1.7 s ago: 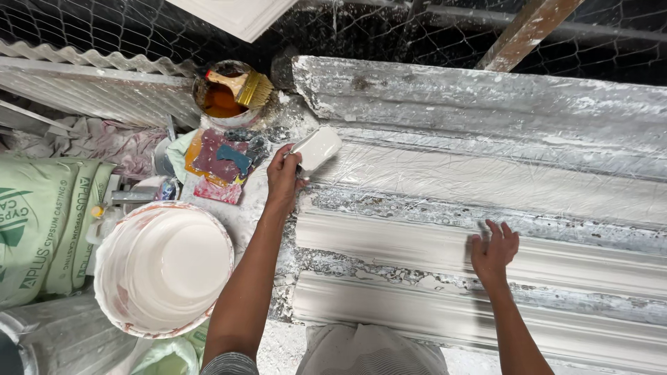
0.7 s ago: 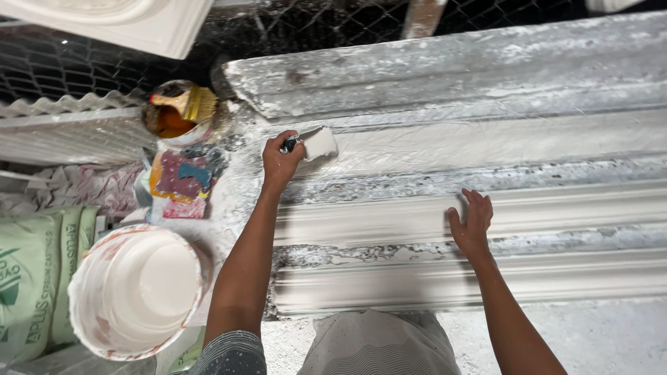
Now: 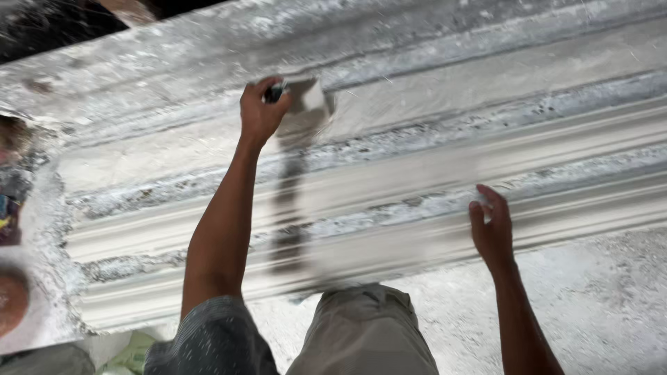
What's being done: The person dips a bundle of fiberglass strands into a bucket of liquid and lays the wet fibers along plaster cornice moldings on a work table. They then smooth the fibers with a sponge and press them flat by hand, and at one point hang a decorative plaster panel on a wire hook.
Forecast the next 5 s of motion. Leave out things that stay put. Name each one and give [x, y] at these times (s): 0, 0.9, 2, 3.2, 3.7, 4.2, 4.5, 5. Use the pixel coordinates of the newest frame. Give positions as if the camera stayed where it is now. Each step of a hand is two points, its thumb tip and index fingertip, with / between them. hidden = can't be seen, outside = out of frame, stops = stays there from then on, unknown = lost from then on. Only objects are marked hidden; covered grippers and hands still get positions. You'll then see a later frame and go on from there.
small plaster-coated plastic scoop: [302, 96] outside outside [645, 27] [517, 92] [275, 132] [176, 146] [33, 247]
left hand: [289, 93]/[281, 78] [642, 31]/[642, 2] outside [641, 53]/[638, 27] [532, 105]/[519, 77] [311, 142]/[279, 128] [208, 149]/[177, 133] [48, 259]/[54, 267]
right hand: [475, 203]/[481, 187] outside outside outside [551, 106]/[543, 94] [356, 134]/[345, 127] [296, 136]/[283, 128] [152, 171]/[133, 153]

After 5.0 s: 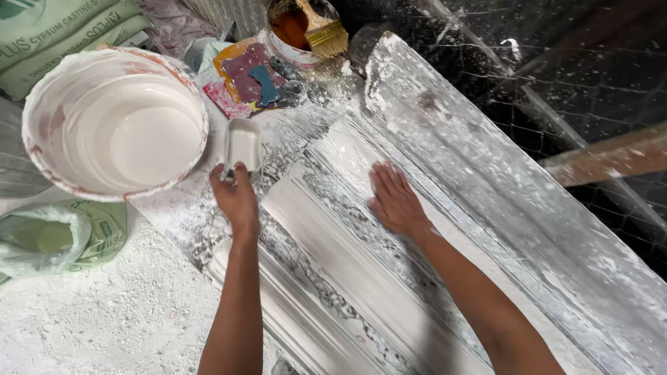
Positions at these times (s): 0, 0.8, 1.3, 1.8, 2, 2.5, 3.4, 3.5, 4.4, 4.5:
small plaster-coated plastic scoop: [243, 146] [228, 157] stops
left hand: [239, 166]/[223, 166] [344, 189]/[330, 172] [350, 210]/[341, 190] [481, 336]/[473, 319] outside outside outside outside outside outside
right hand: [371, 199]/[374, 171] [340, 152]/[338, 126] [396, 218]/[392, 190] [495, 317]/[488, 283] outside/[547, 342] outside outside outside outside outside

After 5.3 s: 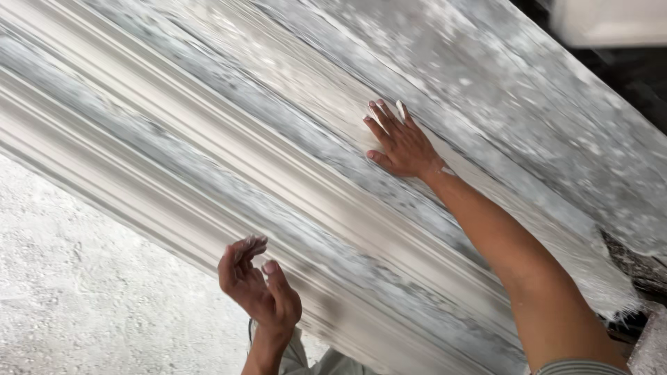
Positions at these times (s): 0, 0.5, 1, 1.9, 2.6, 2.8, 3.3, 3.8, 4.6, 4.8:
left hand: [267, 260]/[227, 246] [52, 111]/[9, 74] outside outside outside outside outside outside outside outside
right hand: [365, 148]/[364, 111] [204, 34]/outside outside outside outside outside outside outside outside outside

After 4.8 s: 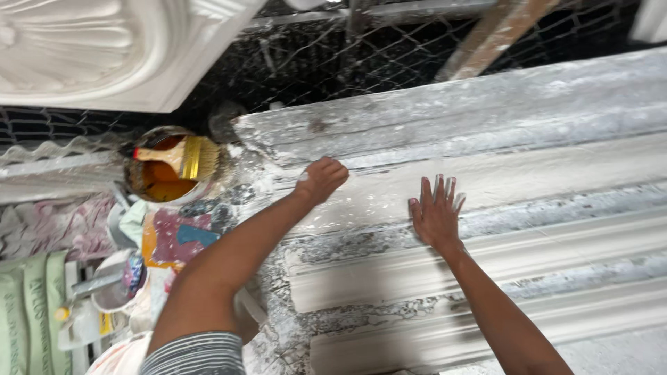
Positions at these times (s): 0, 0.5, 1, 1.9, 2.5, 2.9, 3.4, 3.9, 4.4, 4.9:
left hand: [330, 183]/[342, 173] [429, 164]/[453, 152] [531, 145]/[552, 136] outside outside outside outside outside outside outside
right hand: [411, 200]/[426, 177] [466, 196]/[479, 177] [609, 193]/[621, 172] outside outside outside outside outside outside outside

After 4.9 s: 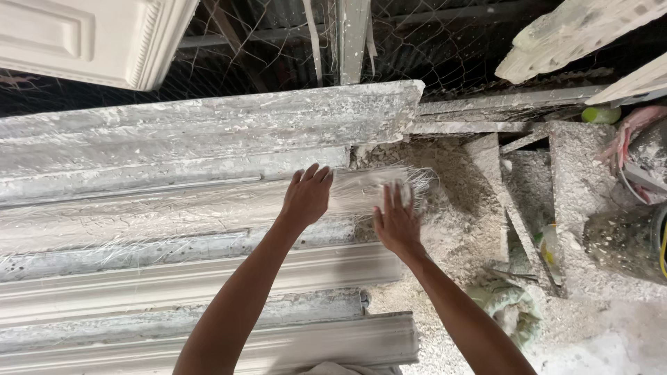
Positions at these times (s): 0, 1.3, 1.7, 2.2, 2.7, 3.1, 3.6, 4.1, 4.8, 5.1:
left hand: [323, 191]/[329, 175] [397, 197]/[394, 196] [383, 196]/[375, 190] [315, 209]/[298, 196] [395, 213]/[384, 193] [399, 208]/[385, 188] [385, 192]/[383, 183] [390, 203]/[385, 180] [392, 207]/[383, 186] [373, 220]/[366, 193]
right hand: [373, 208]/[384, 185] [451, 201]/[450, 198] [395, 195]/[387, 175] [400, 191]/[388, 175] [394, 186]/[400, 174] [395, 184]/[403, 172] [394, 186]/[403, 174] [399, 186]/[405, 177] [397, 183]/[409, 175] [398, 189]/[432, 184]

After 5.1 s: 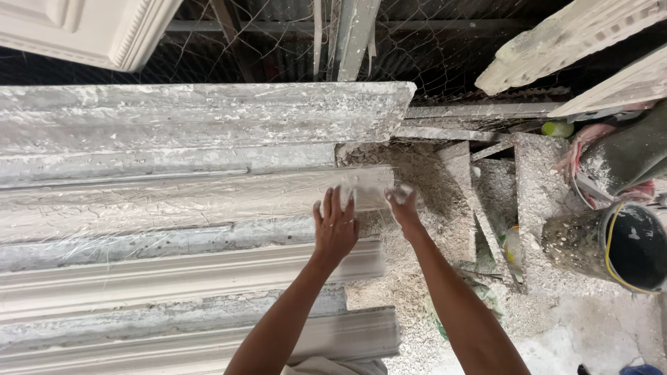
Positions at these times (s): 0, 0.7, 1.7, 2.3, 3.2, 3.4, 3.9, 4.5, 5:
left hand: [356, 218]/[350, 191] [377, 223]/[380, 213] [253, 197]/[234, 190] [348, 262]/[342, 245] [325, 245]/[308, 230] [298, 240]/[283, 231] [266, 244]/[243, 229] [204, 237]/[192, 232] [110, 250]/[91, 238]
right hand: [380, 189]/[411, 185] [373, 192]/[377, 195] [365, 209]/[353, 186] [322, 221]/[303, 199] [308, 227]/[289, 201] [276, 226]/[257, 204] [250, 224]/[229, 201] [197, 231]/[171, 205] [75, 239]/[53, 214]

